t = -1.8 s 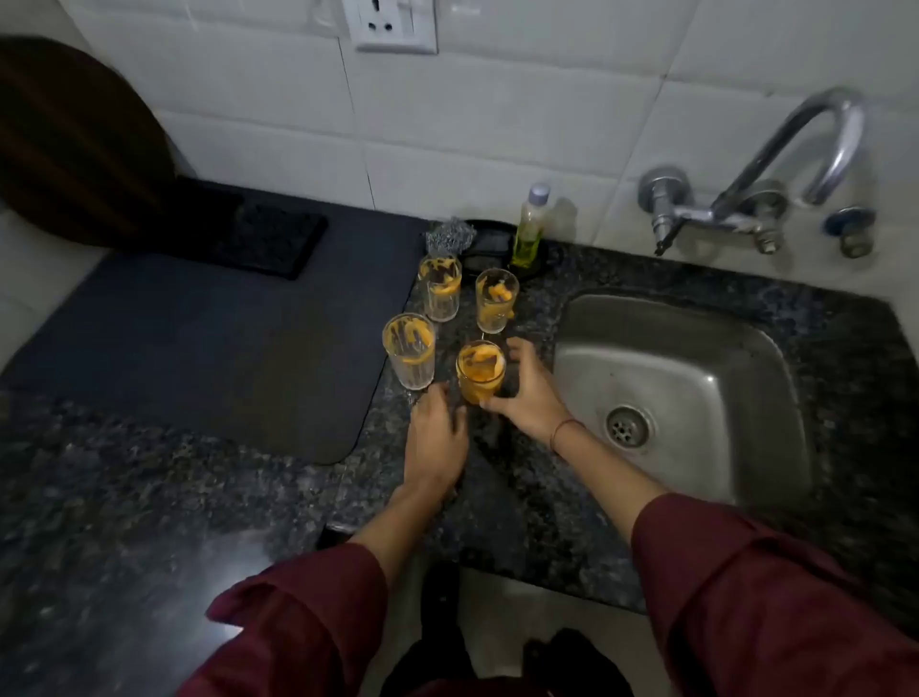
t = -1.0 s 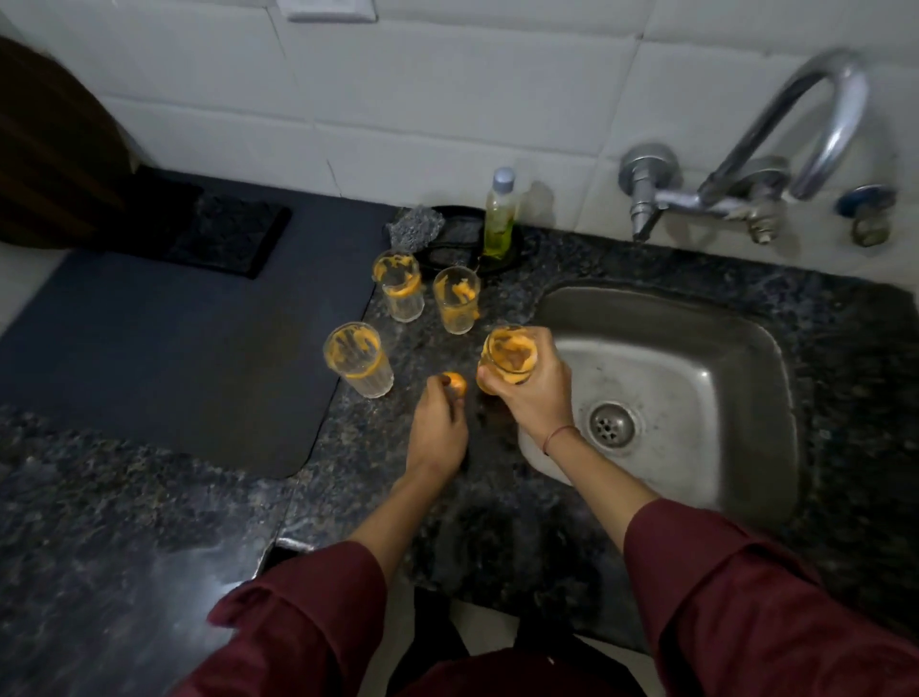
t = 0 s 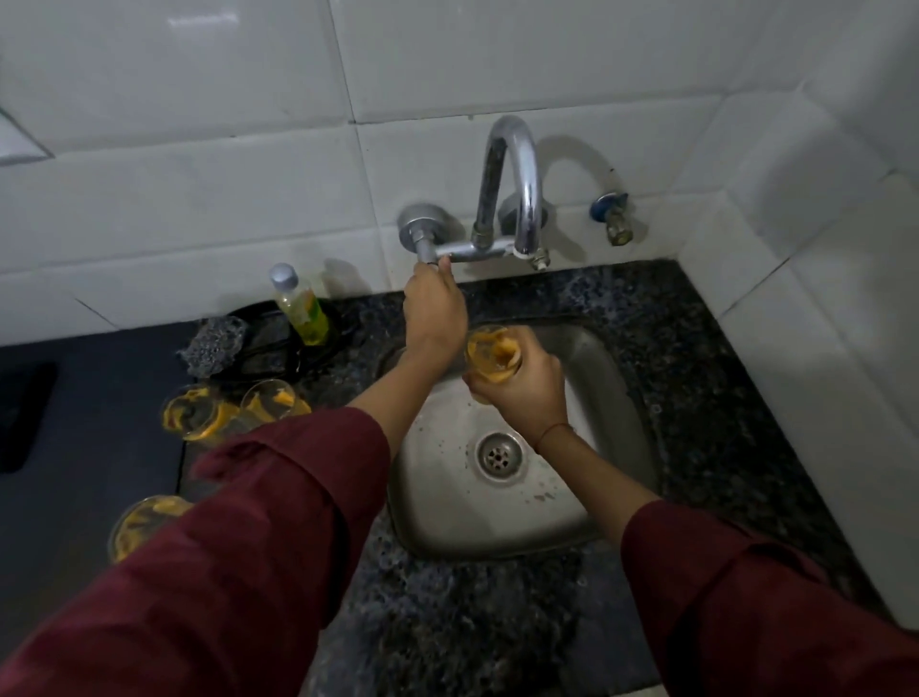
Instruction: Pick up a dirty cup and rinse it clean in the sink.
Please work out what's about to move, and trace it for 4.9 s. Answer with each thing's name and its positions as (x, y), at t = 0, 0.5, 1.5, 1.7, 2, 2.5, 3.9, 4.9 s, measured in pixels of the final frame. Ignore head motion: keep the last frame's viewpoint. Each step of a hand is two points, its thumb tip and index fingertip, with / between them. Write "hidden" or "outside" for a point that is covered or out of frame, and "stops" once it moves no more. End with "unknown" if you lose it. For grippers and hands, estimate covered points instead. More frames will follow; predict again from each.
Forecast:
small clear drinking glass: (492, 356) (494, 354) (484, 367) (485, 372) (490, 380) (488, 370) (497, 365) (500, 369)
metal tap handle: (428, 267) (429, 274) (429, 287) stops
left hand: (440, 256)/(442, 282) (420, 264)/(432, 287) (501, 374)/(492, 354) (505, 388)/(495, 369) (495, 409)/(485, 388) (503, 406)/(493, 383) (500, 392)/(487, 373) (503, 402)/(499, 368)
right hand: (465, 376)/(493, 350) (466, 375)/(493, 347) (479, 389)/(493, 336) (504, 393)/(498, 381) (489, 412)/(495, 416) (490, 399)/(480, 394) (489, 383)/(483, 387) (493, 392)/(495, 397)

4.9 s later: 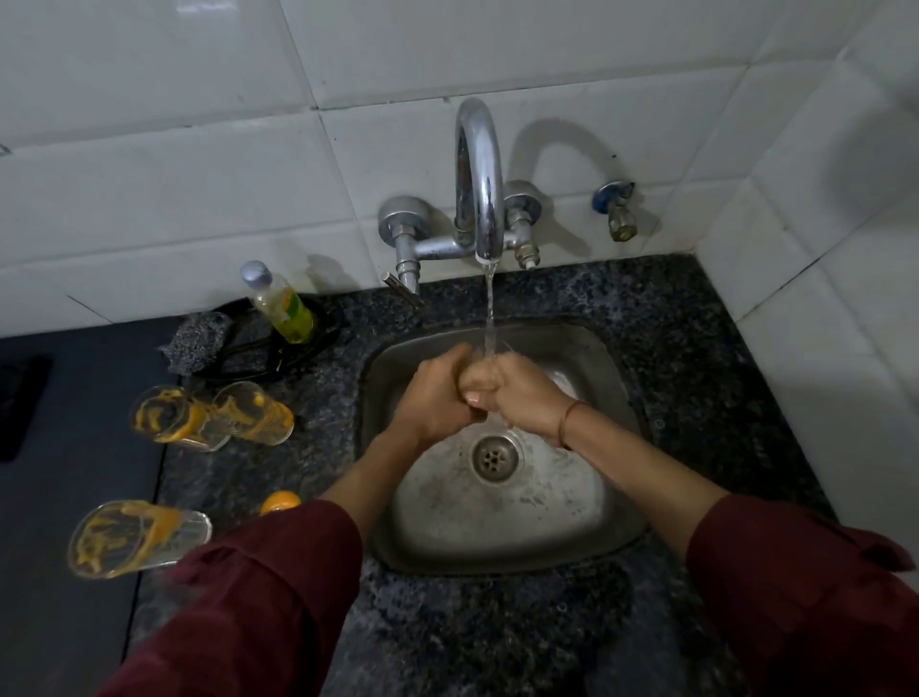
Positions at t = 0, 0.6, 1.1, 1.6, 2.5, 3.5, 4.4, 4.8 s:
small clear drinking glass: (480, 377) (474, 380) (478, 381) (480, 383) (489, 379) (500, 395) (496, 385) (479, 378)
left hand: (484, 412)/(481, 375) (472, 431)/(486, 385) (477, 425)/(478, 398) (471, 430)/(477, 402) (479, 423)/(489, 400) (489, 430)/(501, 389) (497, 405)/(489, 395) (478, 424)/(490, 393)
right hand: (470, 402)/(472, 409) (474, 411)/(469, 401) (473, 418)/(461, 409) (470, 420)/(473, 422) (475, 412)/(472, 412) (497, 361)/(505, 376) (492, 341)/(505, 361) (480, 408)/(476, 412)

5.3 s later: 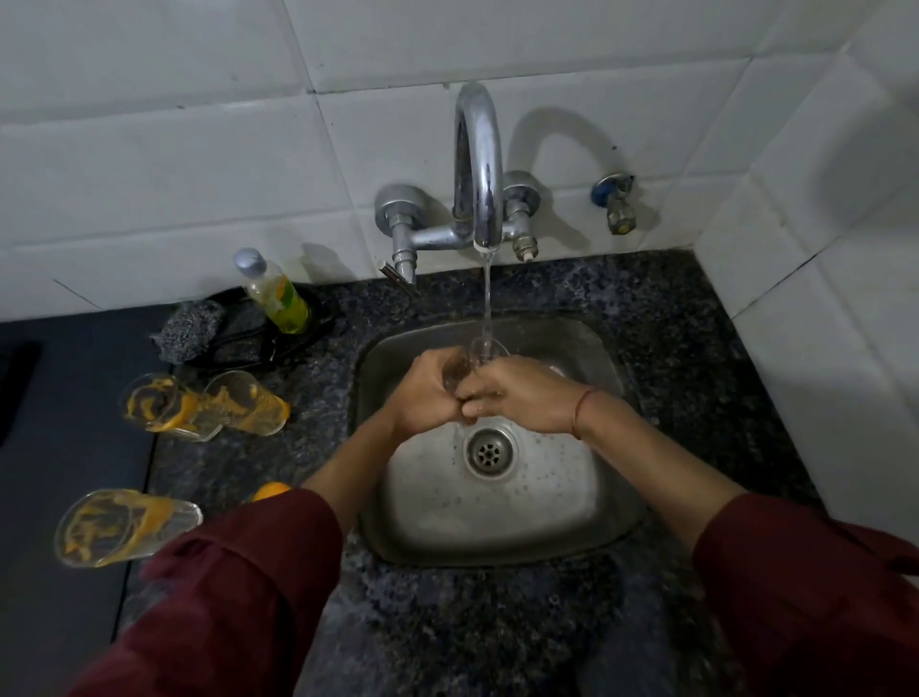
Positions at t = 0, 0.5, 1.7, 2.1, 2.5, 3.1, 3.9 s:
left hand: (482, 411)/(485, 384) (481, 396)/(466, 380) (457, 432)/(469, 400) (474, 412)/(472, 377) (482, 400)/(473, 369) (470, 434)/(466, 406) (476, 420)/(478, 389)
right hand: (468, 411)/(474, 420) (466, 381)/(456, 386) (480, 416)/(472, 427) (472, 402)/(488, 411) (451, 378)/(453, 388) (481, 420)/(470, 425) (480, 349)/(494, 356)

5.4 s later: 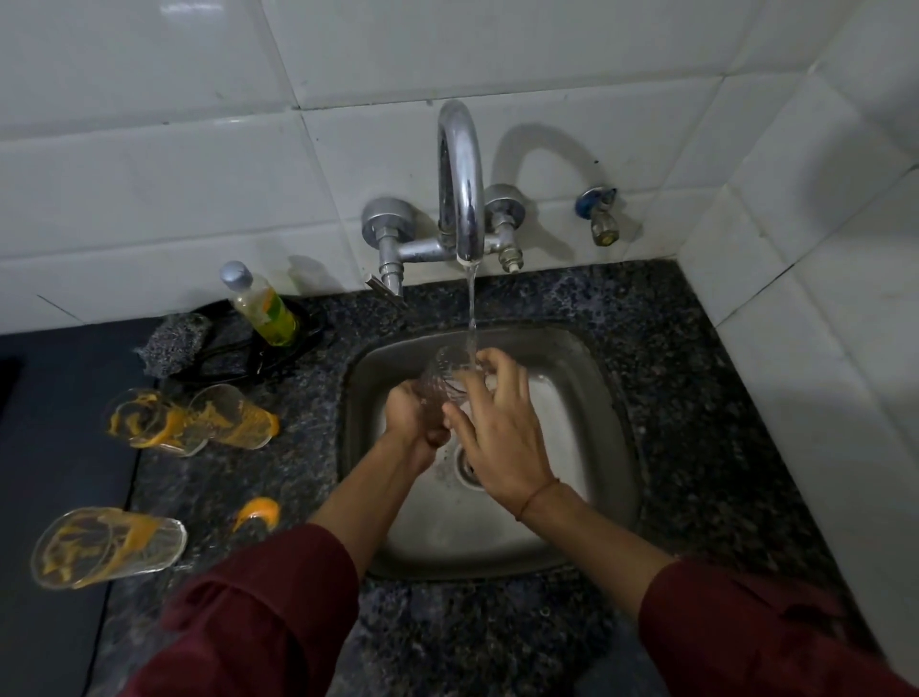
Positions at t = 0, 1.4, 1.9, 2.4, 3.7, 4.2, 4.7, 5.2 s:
small clear drinking glass: (448, 382) (467, 377) (447, 371) (453, 373) (477, 394) (475, 382) (462, 402) (455, 423)
left hand: (424, 393)/(444, 393) (444, 353)/(453, 374) (415, 362)/(431, 378) (429, 369)/(443, 380) (431, 365)/(454, 376) (438, 351)/(471, 355) (386, 275)/(387, 299) (403, 296)/(399, 295)
right hand: (450, 400)/(461, 366) (479, 369)/(470, 379) (446, 370)/(440, 370) (453, 384)/(447, 387) (493, 366)/(491, 369) (488, 356)/(467, 363) (442, 421)/(462, 364) (433, 431)/(447, 379)

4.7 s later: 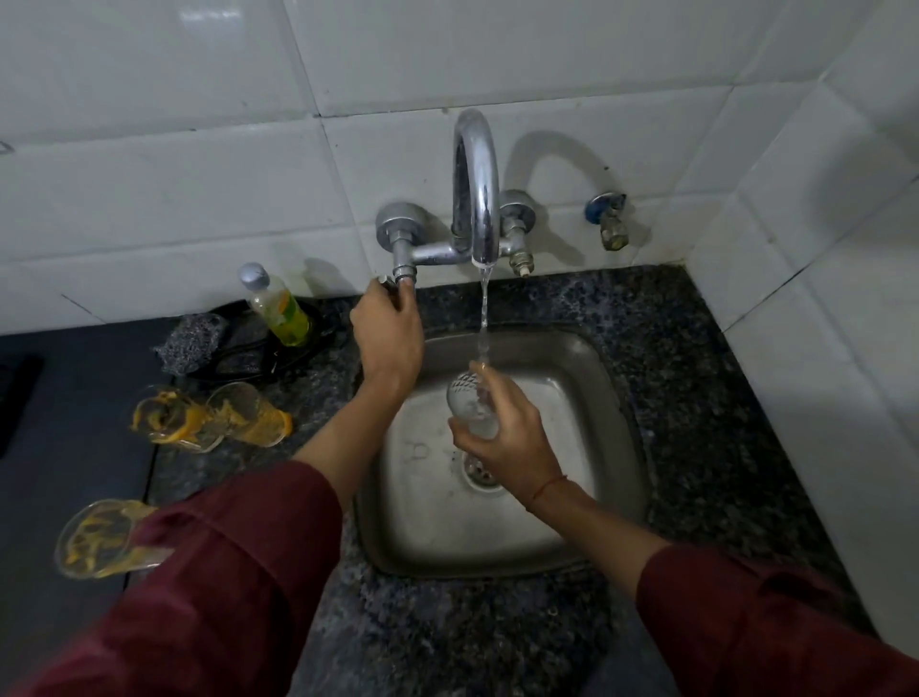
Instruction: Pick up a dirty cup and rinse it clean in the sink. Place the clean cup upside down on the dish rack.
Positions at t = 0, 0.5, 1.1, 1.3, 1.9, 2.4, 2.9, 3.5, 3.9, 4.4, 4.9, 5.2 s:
small clear drinking glass: (472, 402) (466, 422) (490, 419) (473, 400) (466, 359) (471, 369) (476, 376) (406, 395) (101, 407) outside outside outside
left hand: (400, 278)/(400, 302) (416, 298)/(412, 298) (455, 370)/(483, 384) (438, 373)/(470, 393) (420, 376)/(459, 385) (425, 382)/(448, 387) (428, 401)/(447, 401) (335, 410)/(357, 446) outside/(10, 483) outside outside outside
right hand: (453, 421)/(473, 366) (444, 431)/(458, 379) (452, 393)/(450, 407) (452, 401)/(471, 388) (416, 387)/(452, 350) (437, 384)/(475, 343) (449, 400)/(489, 353) (381, 385)/(413, 390) outside/(75, 405) outside outside outside

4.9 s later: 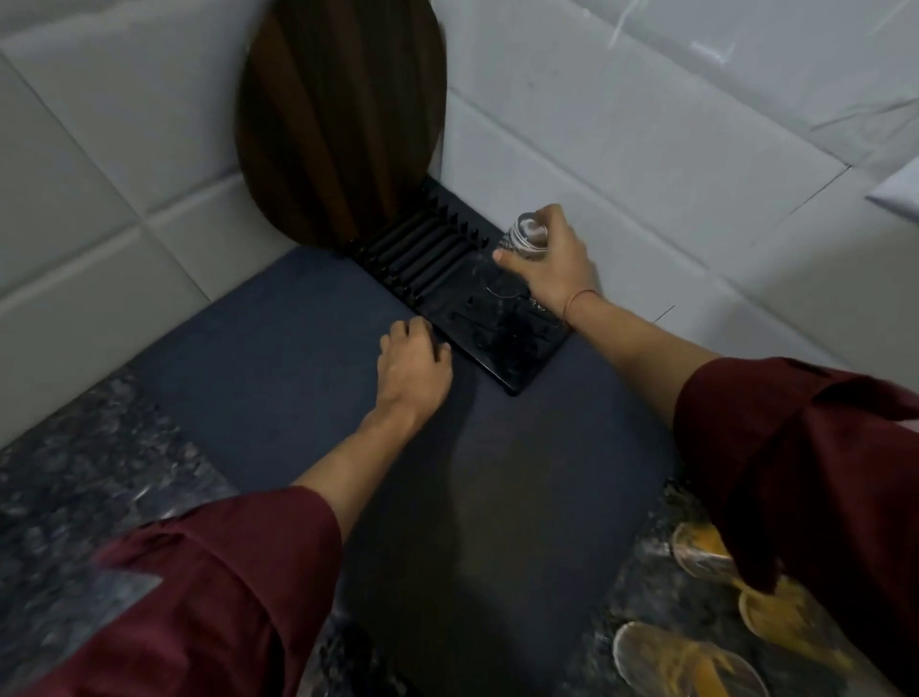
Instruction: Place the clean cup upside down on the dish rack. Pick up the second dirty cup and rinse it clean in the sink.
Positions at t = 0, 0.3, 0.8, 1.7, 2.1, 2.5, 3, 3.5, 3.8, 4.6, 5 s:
tall ribbed drinking glass: (685, 667) (685, 667) (685, 667) (685, 667) (686, 681) outside outside outside outside outside outside
left hand: (443, 343)/(429, 334) (443, 345)/(426, 327) (464, 373)/(451, 349) (627, 662)/(611, 639) (596, 626)/(586, 607) (612, 629)/(614, 636) outside outside outside outside outside
right hand: (494, 253)/(529, 230) (486, 270)/(515, 237) (483, 283)/(533, 221) outside outside/(730, 672) outside/(773, 691) outside outside outside outside outside

